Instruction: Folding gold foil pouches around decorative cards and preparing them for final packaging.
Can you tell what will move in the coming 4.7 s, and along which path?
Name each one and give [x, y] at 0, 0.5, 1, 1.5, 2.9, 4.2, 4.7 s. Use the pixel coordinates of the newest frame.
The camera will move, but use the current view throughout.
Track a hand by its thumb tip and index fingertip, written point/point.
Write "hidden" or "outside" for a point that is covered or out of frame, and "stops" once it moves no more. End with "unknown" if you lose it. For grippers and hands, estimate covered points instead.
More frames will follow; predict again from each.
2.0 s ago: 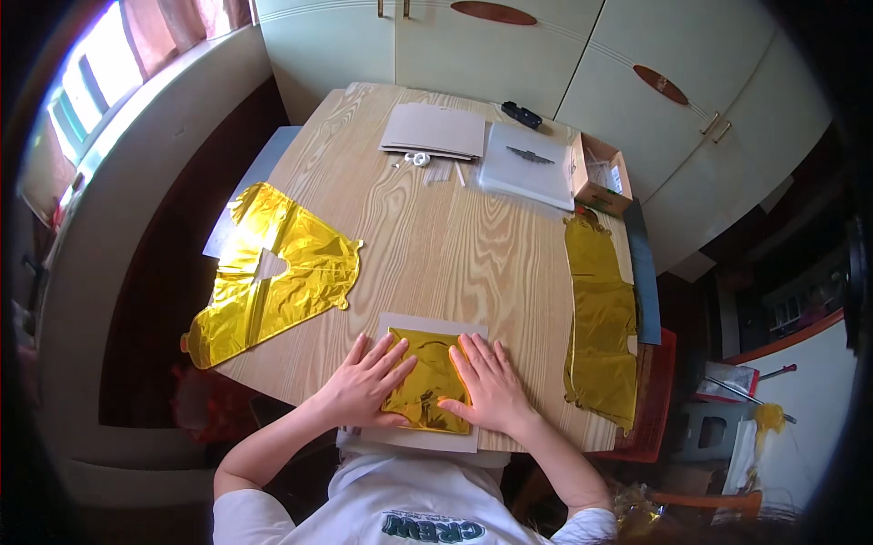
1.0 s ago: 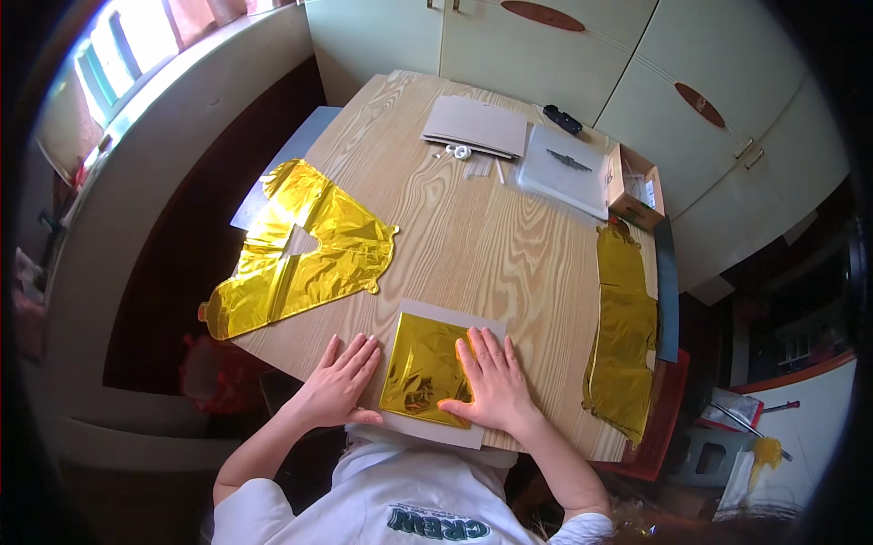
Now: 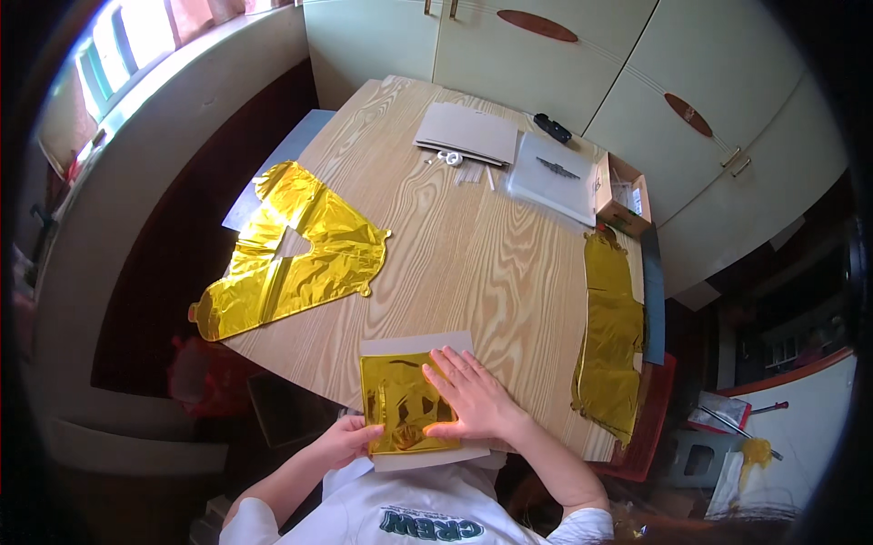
folded gold foil balloon: [409, 402] [399, 404] [387, 406] [394, 403] [402, 400] [397, 386] [386, 391]
beige backing card: [420, 402] [411, 402] [402, 401] [406, 399] [416, 398] [402, 379] [391, 384]
clear plastic bag with printed warning: hidden hidden [547, 182] [536, 228] [496, 311] [464, 344] [430, 358]
left hand: [377, 426]/[389, 428] [375, 432]/[384, 425] [372, 440]/[381, 437] [374, 432]/[382, 423] [385, 433]/[394, 424] [399, 424]/[407, 414] [394, 432]/[403, 425]
right hand: [430, 425]/[432, 360] [542, 209]/[559, 192] [537, 194]/[547, 189] [531, 219]/[531, 228] [459, 335]/[460, 330] [437, 364]/[438, 364] [408, 387]/[408, 386]

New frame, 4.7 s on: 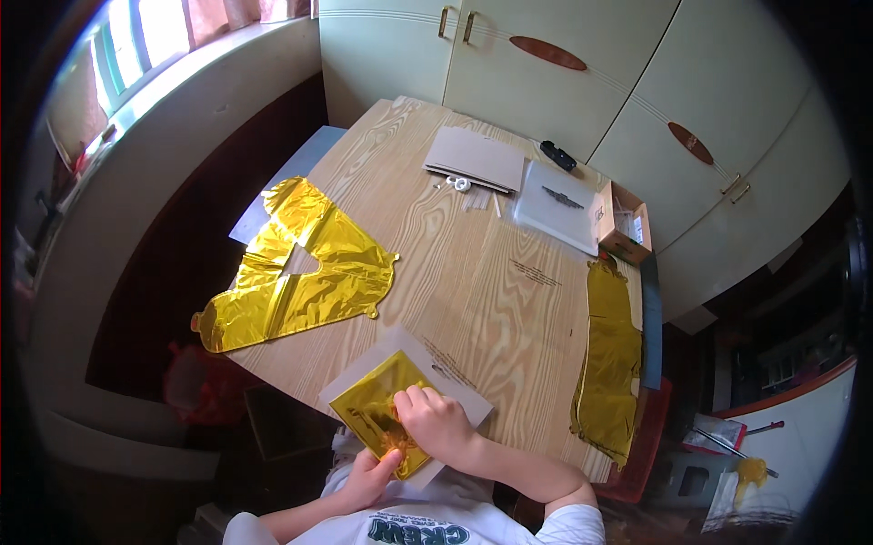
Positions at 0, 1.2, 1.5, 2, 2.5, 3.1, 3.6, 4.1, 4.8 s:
folded gold foil balloon: [389, 411] [407, 399] [411, 394] [418, 389] [422, 386] [435, 381] [448, 376] [483, 364] [476, 369]
beige backing card: [394, 405] [411, 394] [415, 390] [422, 385] [426, 381] [436, 378] [449, 371] [482, 378] [470, 379]
clear plastic bag with printed warning: [434, 381] [413, 392] [416, 388] [422, 385] [426, 383] [435, 380] [446, 371] [477, 368] [470, 363]
left hand: [394, 452]/[403, 445] [388, 450]/[395, 453] [387, 448]/[394, 445] [389, 446]/[396, 451] [390, 447]/[397, 452] [387, 440]/[403, 430] [402, 424]/[418, 409] [431, 232]/[433, 229] [450, 202]/[448, 203]
right hand: [411, 409]/[411, 408] [396, 445]/[397, 428] [395, 447]/[388, 422] [400, 443]/[392, 420] [414, 438]/[408, 415] [434, 436]/[422, 412] [452, 433]/[448, 421] [522, 383]/[519, 379] [512, 396]/[503, 388]

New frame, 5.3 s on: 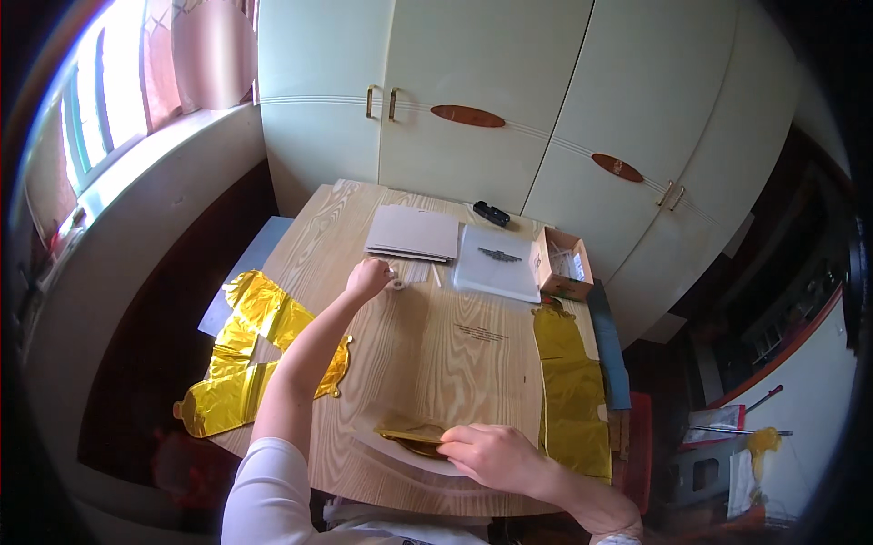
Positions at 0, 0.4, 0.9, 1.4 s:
beige backing card: [416, 450] [418, 433] [419, 432] [421, 426]
small clear plastic straw: [394, 281] [439, 384] hidden hidden
left hand: [390, 275]/[385, 274] [421, 384]/[425, 376] [419, 478]/[412, 449] [425, 514]/[408, 464]
right hand: [455, 457]/[445, 451] [458, 454]/[450, 446] [455, 457]/[448, 445] [439, 472]/[433, 461]

